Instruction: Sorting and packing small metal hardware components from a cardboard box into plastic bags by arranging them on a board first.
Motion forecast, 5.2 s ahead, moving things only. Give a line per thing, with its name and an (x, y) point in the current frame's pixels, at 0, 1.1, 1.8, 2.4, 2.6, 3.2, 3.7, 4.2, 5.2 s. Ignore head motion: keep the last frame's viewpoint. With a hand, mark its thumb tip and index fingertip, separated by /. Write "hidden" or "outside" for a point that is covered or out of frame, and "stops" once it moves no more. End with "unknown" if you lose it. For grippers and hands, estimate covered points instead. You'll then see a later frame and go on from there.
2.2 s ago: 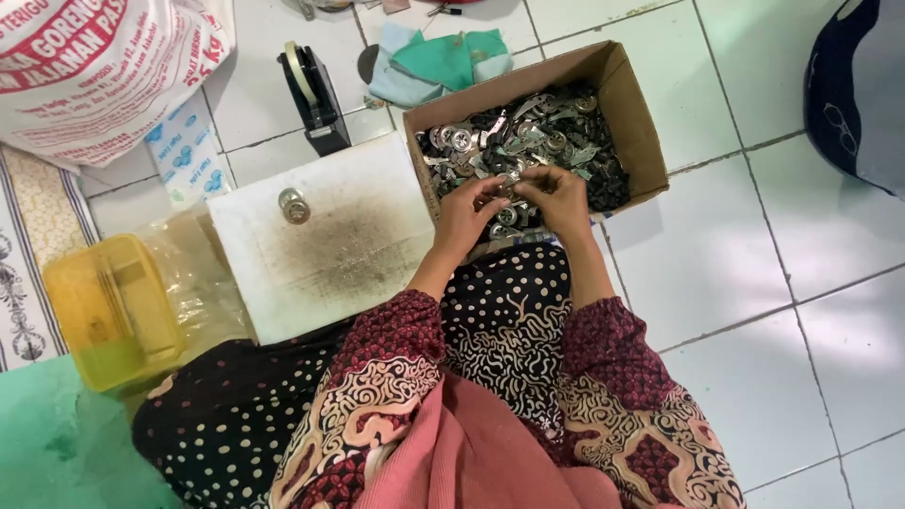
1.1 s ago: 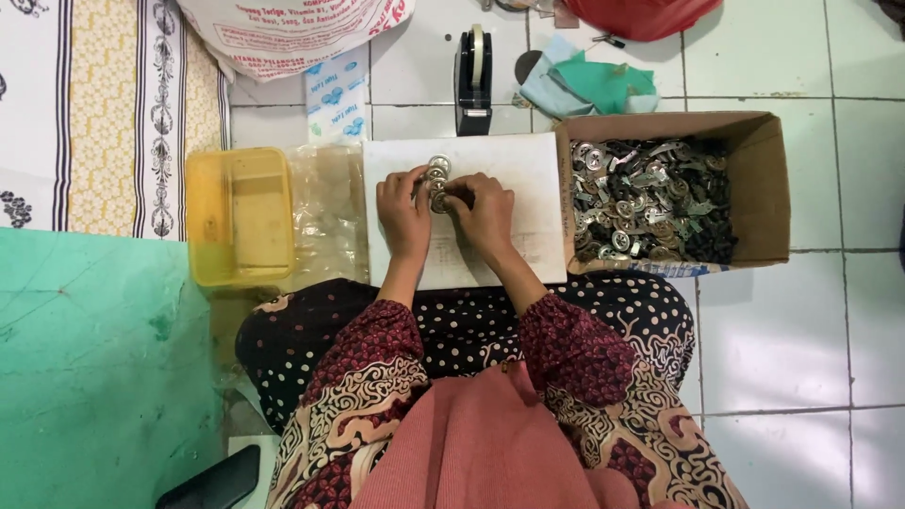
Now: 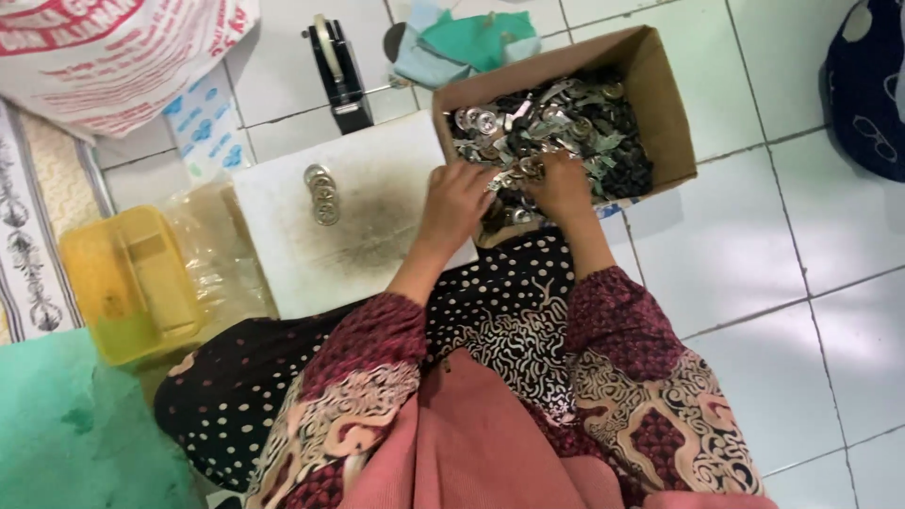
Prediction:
round silver metal disc: hidden hidden hidden hidden hidden (306, 242) (324, 242) (328, 232) (330, 223)
round silver metal disc: hidden hidden hidden hidden hidden hidden (298, 242) (302, 245) (332, 171)
left hand: (498, 192)/(500, 173) (507, 179)/(506, 160) (497, 191)/(509, 176) (486, 181)/(480, 155) (422, 221)/(423, 209) (283, 252)/(268, 239) (281, 248)/(269, 238) (283, 250)/(275, 241) (342, 248)/(330, 222)
right hand: (526, 188)/(536, 162) (546, 158)/(542, 150) (525, 166)/(532, 149) (510, 183)/(510, 174) (439, 225)/(435, 215) (310, 220)/(312, 210) (314, 249)/(315, 235) (312, 240)/(315, 226) (327, 170)/(328, 154)

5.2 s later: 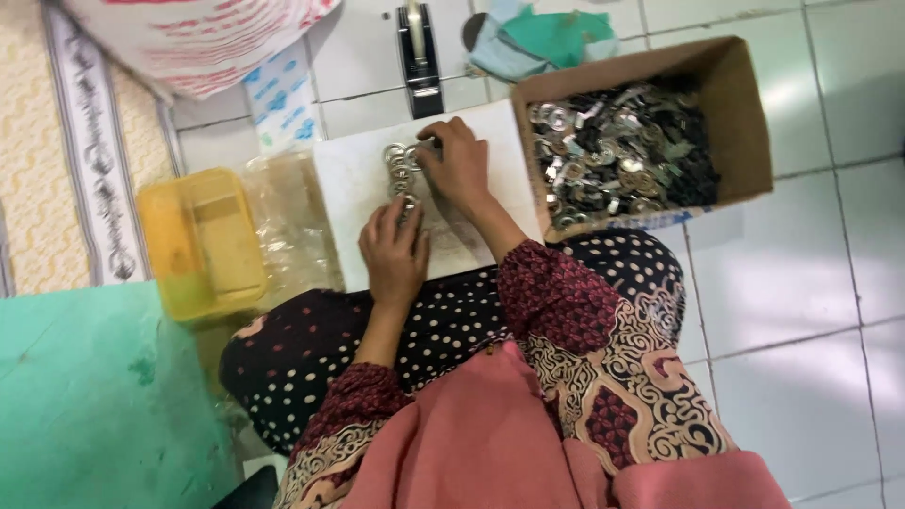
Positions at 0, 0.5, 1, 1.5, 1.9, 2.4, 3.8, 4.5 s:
round silver metal disc: hidden hidden (612, 147) (605, 153) (615, 157) (429, 175) (418, 165) (418, 165)
round silver metal disc: hidden hidden hidden (579, 156) (546, 193) (397, 230) (422, 180) (418, 178)
left hand: (427, 231)/(420, 205) (581, 192)/(587, 161) (577, 181)/(578, 175) (593, 159)/(604, 139) (569, 190)/(574, 182) (405, 230)/(401, 221) (402, 220)/(383, 199) (456, 219)/(441, 190)
right hand: (418, 153)/(422, 138) (587, 177)/(589, 161) (632, 144)/(630, 145) (618, 163)/(618, 154) (619, 155)/(626, 148) (434, 179)/(436, 166) (422, 184)/(420, 171) (609, 150)/(607, 135)

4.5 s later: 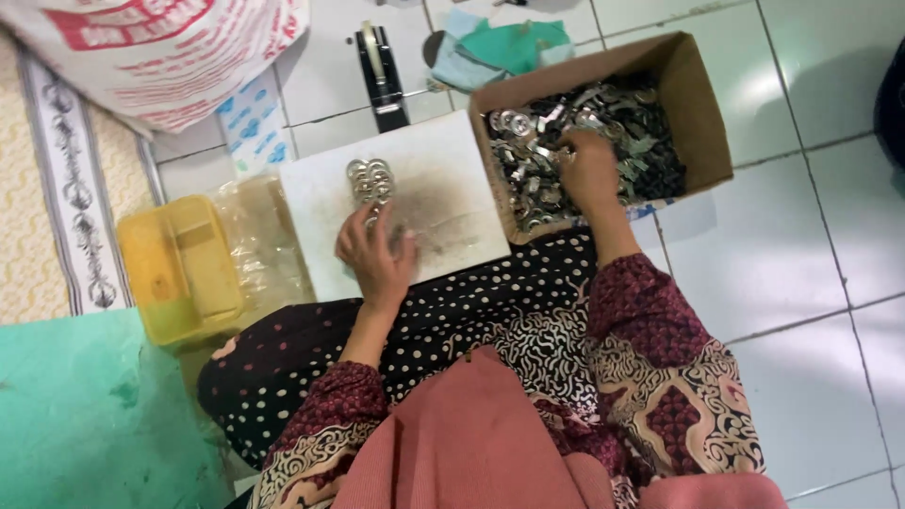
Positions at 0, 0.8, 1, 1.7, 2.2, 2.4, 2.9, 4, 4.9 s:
round silver metal disc: hidden hidden (583, 151) (594, 138) (594, 134) (588, 144) (390, 208) (378, 207) (378, 207)
round silver metal disc: hidden hidden hidden (554, 160) (565, 159) (539, 192) (352, 259) stops
left hand: (408, 229)/(390, 202) (554, 194)/(555, 196) (571, 185)/(564, 184) (553, 160)/(553, 137) (562, 155)/(558, 154) (537, 183)/(536, 186) (344, 259)/(346, 252) stops
right hand: (561, 153)/(557, 138) (573, 158)/(575, 145) (583, 149)/(583, 135) (600, 133)/(599, 122) (603, 130)/(603, 121) (596, 137)/(596, 132) (390, 205)/(391, 194) (379, 240)/(381, 228) (386, 237)/(386, 227)

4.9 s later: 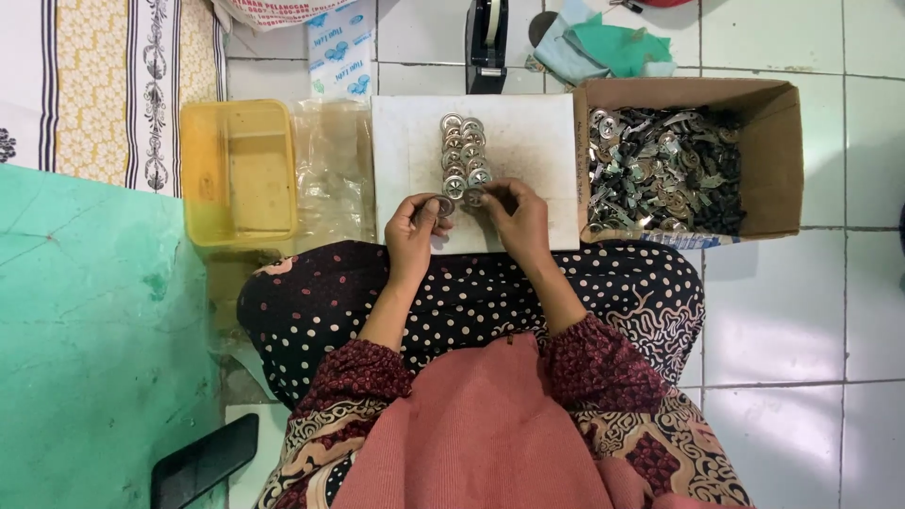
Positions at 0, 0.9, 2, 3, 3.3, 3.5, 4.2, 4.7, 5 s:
round silver metal disc: (440, 206) (421, 203) (419, 201) (448, 210) (429, 202) (444, 205) (424, 214) (437, 205) (449, 212)
left hand: (436, 202)/(441, 200) (424, 202)/(417, 185) (421, 199)/(415, 181) (451, 206)/(450, 193) (429, 201)/(426, 188) (443, 204)/(441, 192) (432, 210)/(433, 187) (438, 212)/(442, 187) (457, 218)/(458, 189)
right hand: (483, 197)/(486, 187) (456, 200)/(459, 190) (463, 196)/(463, 187) (470, 202)/(470, 194) (481, 204)/(483, 198) (471, 201)/(479, 193) (461, 206)/(463, 199) (457, 209)/(464, 197) (465, 220)/(471, 210)

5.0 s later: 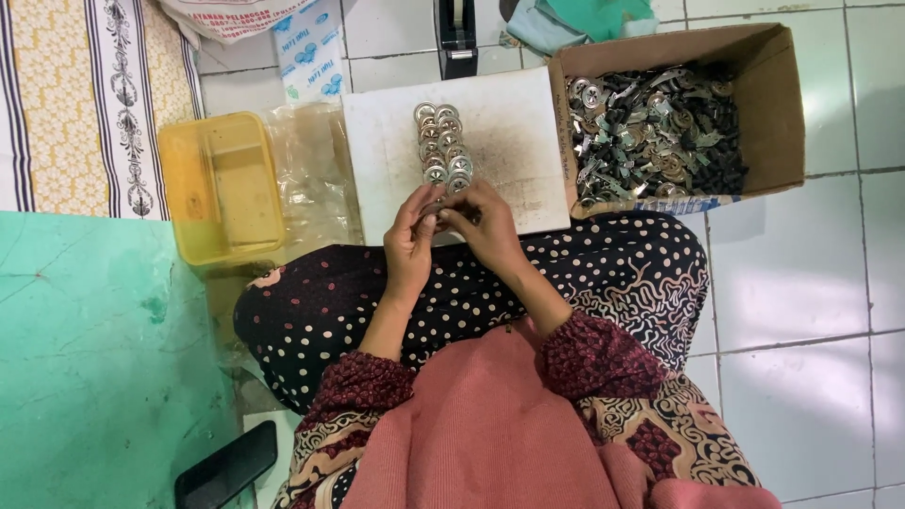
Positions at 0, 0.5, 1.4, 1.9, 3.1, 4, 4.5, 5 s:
round silver metal disc: (451, 204) (558, 174) hidden hidden hidden hidden hidden hidden
small clear plastic bag: hidden hidden hidden (321, 212) (309, 217) (377, 235) (385, 226) (390, 226)
left hand: (432, 213)/(429, 184) (455, 216)/(451, 195) (485, 242)/(492, 238) (310, 237)/(303, 208) (306, 218)/(306, 218) (370, 220)/(372, 207) (373, 221)/(374, 202) (401, 237)/(373, 204)
right hand: (442, 213)/(447, 203) (571, 178)/(576, 172) (674, 151)/(676, 144) (657, 151)/(660, 144) (646, 156)/(646, 150) (381, 234)/(395, 203) (397, 219)/(400, 202) (402, 215)/(406, 201)

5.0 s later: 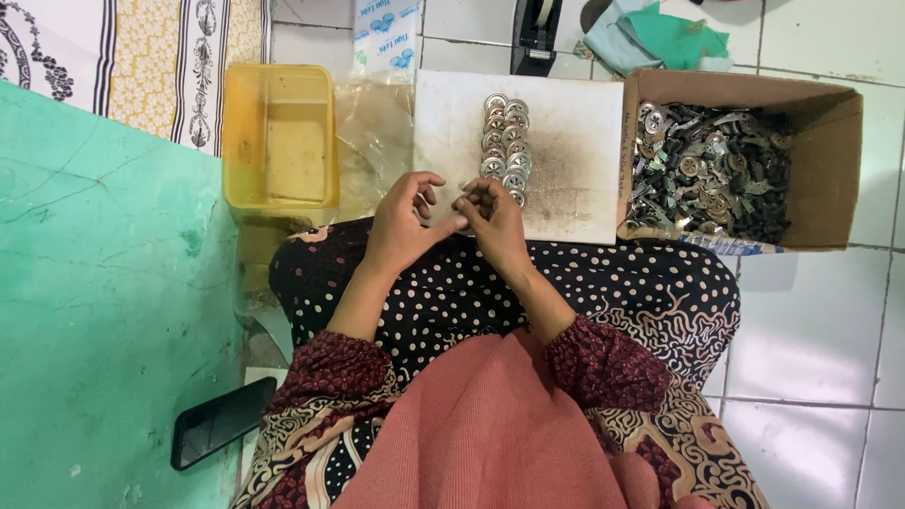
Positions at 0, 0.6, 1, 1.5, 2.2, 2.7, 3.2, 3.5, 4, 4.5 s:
round silver metal disc: (513, 181) (513, 181) (513, 181) (513, 181) (513, 181) (513, 181) (521, 177) (542, 140) hidden hidden
small clear plastic bag: (447, 209) (444, 200) (448, 200) (452, 200) (436, 192) (453, 174) (478, 181) (484, 181) (467, 182) (465, 180)
left hand: (459, 221)/(440, 184) (432, 186)/(430, 182) (434, 185)/(435, 179) (437, 179)/(440, 174) (440, 154)/(448, 146) (427, 153)/(431, 141) (467, 166)/(467, 158) (475, 168)/(475, 160) (445, 157)/(451, 151) (444, 156)/(448, 146)
right hand: (460, 200)/(465, 188) (479, 203)/(493, 175) (505, 209)/(518, 172) (519, 186)/(515, 171) (478, 166)/(463, 177) (524, 156)/(525, 130) (517, 189)/(527, 167) (558, 142)/(556, 130) (514, 136)/(509, 129) (491, 202)/(502, 175)

